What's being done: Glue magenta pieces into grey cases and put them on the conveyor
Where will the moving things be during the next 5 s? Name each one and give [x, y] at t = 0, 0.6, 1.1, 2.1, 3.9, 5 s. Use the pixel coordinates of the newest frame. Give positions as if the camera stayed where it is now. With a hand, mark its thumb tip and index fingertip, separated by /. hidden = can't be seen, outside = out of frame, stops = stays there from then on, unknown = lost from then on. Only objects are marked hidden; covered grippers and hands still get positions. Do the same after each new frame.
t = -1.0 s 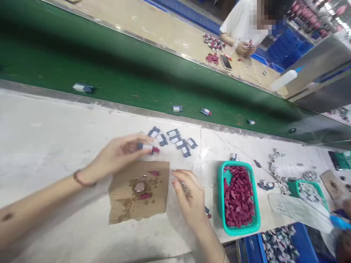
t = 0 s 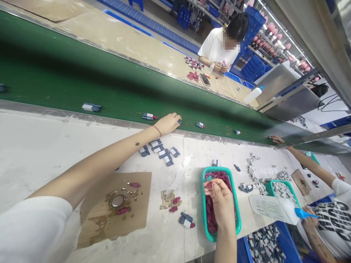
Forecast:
grey case: [179, 121] [98, 158] [84, 176] [100, 192] [85, 150] [98, 138]
magenta piece: [208, 186] [121, 196] [121, 195] [121, 193] [162, 187] [162, 187]
left hand: [180, 125]/[182, 122] [103, 160]/[109, 151] [89, 177]/[94, 169] [101, 191]/[109, 189] [96, 148]/[96, 150] [186, 133]/[189, 129]
right hand: [212, 181]/[210, 182] [118, 196]/[110, 199] [113, 196]/[101, 204] [116, 192]/[115, 192] [208, 189]/[206, 189] [211, 187]/[209, 188]

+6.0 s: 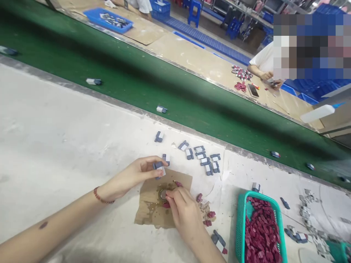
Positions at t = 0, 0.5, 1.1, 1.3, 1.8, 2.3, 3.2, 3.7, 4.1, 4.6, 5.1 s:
grey case: [159, 168] [154, 176] [162, 184] [163, 185] [186, 142] [219, 147] [264, 154] stops
grey case: [161, 110] [161, 110] [161, 110] [161, 110] [161, 110] [204, 129] [170, 157] [156, 170] [162, 181] [164, 184] [159, 189]
magenta piece: [167, 194] [171, 190] [171, 189] [170, 189] [193, 143] [224, 148] [269, 156] stops
magenta piece: hidden hidden hidden hidden hidden hidden [169, 194] [172, 191] [174, 188] [169, 188] [166, 189]
left hand: [169, 171]/[167, 168] [161, 180]/[160, 174] [169, 192]/[164, 186] [169, 194]/[164, 186] [181, 140]/[177, 136] [202, 127]/[202, 120] [175, 159]/[174, 153] [165, 177]/[163, 171] [166, 180]/[163, 176] [167, 182]/[163, 183] [169, 182]/[168, 192]
right hand: [173, 195]/[164, 199] [173, 189]/[167, 192] [174, 188]/[171, 188] [174, 190]/[168, 192] [245, 210]/[238, 204] [252, 215]/[250, 217] [171, 196]/[164, 195] [166, 196]/[157, 194] [180, 191]/[176, 191] [176, 193]/[171, 192] [175, 197]/[168, 196]

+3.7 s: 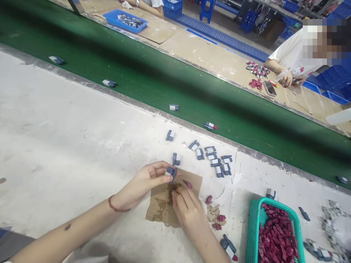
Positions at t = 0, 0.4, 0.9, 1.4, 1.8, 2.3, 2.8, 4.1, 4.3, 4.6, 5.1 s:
grey case: [171, 173] [173, 183] [175, 188] [172, 194] [174, 197] [179, 193] [194, 131] [233, 137] stops
grey case: [174, 107] [174, 107] [174, 107] [174, 107] [174, 107] [174, 107] [174, 107] [223, 170] [195, 175] [181, 183] [172, 189]
magenta piece: [188, 196] [190, 193] [186, 192] [182, 193] [182, 196] [193, 194] [208, 136] [243, 140] stops
left hand: [177, 179]/[174, 172] [179, 182]/[175, 177] [180, 184]/[175, 185] [181, 184]/[179, 194] [181, 187]/[182, 197] [186, 193]/[187, 193] [201, 137]/[197, 130] [209, 173]/[207, 160] [190, 181]/[190, 168] [180, 185]/[176, 174] [177, 190]/[172, 181]
right hand: [177, 197]/[168, 194] [192, 194]/[188, 194] [187, 196]/[184, 195] [187, 200]/[181, 199] [189, 199]/[181, 200] [193, 199]/[182, 196] [272, 230]/[263, 220] [267, 224]/[259, 211] [265, 228]/[258, 217] [260, 227]/[255, 223] [242, 213]/[238, 210]

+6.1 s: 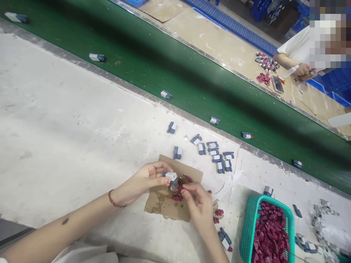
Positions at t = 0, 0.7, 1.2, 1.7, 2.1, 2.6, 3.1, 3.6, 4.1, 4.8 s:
grey case: [171, 178] [174, 186] [175, 188] [208, 150] [252, 135] stops
grey case: [214, 121] [214, 121] [214, 121] [214, 121] [214, 121] [214, 121] [274, 157] [213, 160] [170, 177] [174, 190]
grey case: [166, 95] [166, 95] [166, 95] [166, 95] [202, 118] [204, 130] [206, 142] stops
magenta piece: [180, 188] [183, 188] [183, 189] [219, 155] [257, 135] stops
magenta piece: hidden hidden hidden hidden hidden hidden [301, 246] [209, 212] [198, 203] [184, 192]
left hand: [174, 180]/[171, 173] [178, 191]/[172, 184] [180, 192]/[172, 186] [213, 152]/[208, 146] [215, 123]/[211, 117] [238, 152]/[232, 150] [260, 155]/[265, 154] [212, 167]/[207, 157] [172, 180]/[172, 173] [173, 193]/[170, 188]
right hand: [184, 188]/[181, 190] [188, 188]/[185, 187] [186, 191]/[180, 195] [236, 213]/[229, 204] [276, 236]/[267, 226] [267, 222]/[260, 220] [284, 238]/[275, 229] [201, 207]/[195, 206] [181, 193]/[171, 196] [183, 190]/[180, 190]

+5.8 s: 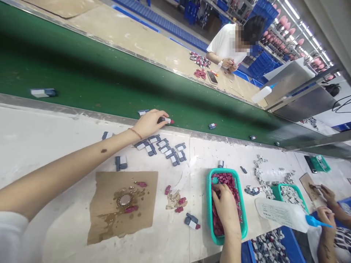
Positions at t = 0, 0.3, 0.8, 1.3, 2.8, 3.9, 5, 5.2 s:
grey case: [165, 121] [209, 126] stops
grey case: [143, 113] [141, 117] [138, 126] [91, 172] [119, 184] hidden [127, 112] [127, 112]
grey case: [43, 93] [43, 93] [43, 93] [43, 93] [43, 93] [141, 120] [77, 181] [81, 187]
magenta piece: [172, 122] [213, 129] stops
magenta piece: hidden [217, 184] [146, 187] hidden [127, 183] hidden [130, 114] [130, 114]
magenta piece: hidden hidden hidden hidden hidden [216, 181] [131, 190] [107, 192]
left hand: [168, 122]/[169, 120] [158, 118]/[161, 117] [140, 120]/[145, 126] [99, 172]/[106, 167] [122, 183]/[124, 188] [144, 112]/[149, 115] [96, 186]/[111, 173] [98, 185]/[109, 182]
right hand: [215, 190]/[210, 188] [216, 185]/[214, 185] [157, 189]/[155, 191] [127, 196]/[119, 204] [140, 189]/[128, 185] [217, 181]/[215, 180] [126, 194]/[118, 206] [124, 190]/[121, 194]

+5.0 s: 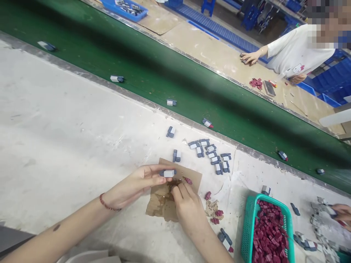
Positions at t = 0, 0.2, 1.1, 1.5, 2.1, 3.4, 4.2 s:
grey case: [168, 173] [170, 179] [180, 187] [191, 147] [208, 123] [204, 119] [204, 119]
magenta piece: [195, 194] [178, 188] [187, 188] [197, 150] hidden [209, 120] [209, 120]
grey case: [172, 103] [172, 103] [172, 103] [172, 103] [172, 103] [168, 175] [180, 192]
magenta piece: hidden hidden hidden hidden hidden [174, 190] [187, 191]
left hand: [171, 179]/[175, 168] [173, 179]/[173, 176] [182, 187]/[178, 186] [194, 143]/[191, 139] [210, 124]/[208, 119] [172, 181]/[172, 175] [180, 196]/[183, 193]
right hand: [179, 191]/[171, 199] [183, 189]/[179, 191] [188, 190]/[184, 192] [217, 196]/[213, 184] [260, 225]/[254, 222] [176, 190]/[172, 200] [192, 187]/[188, 192]

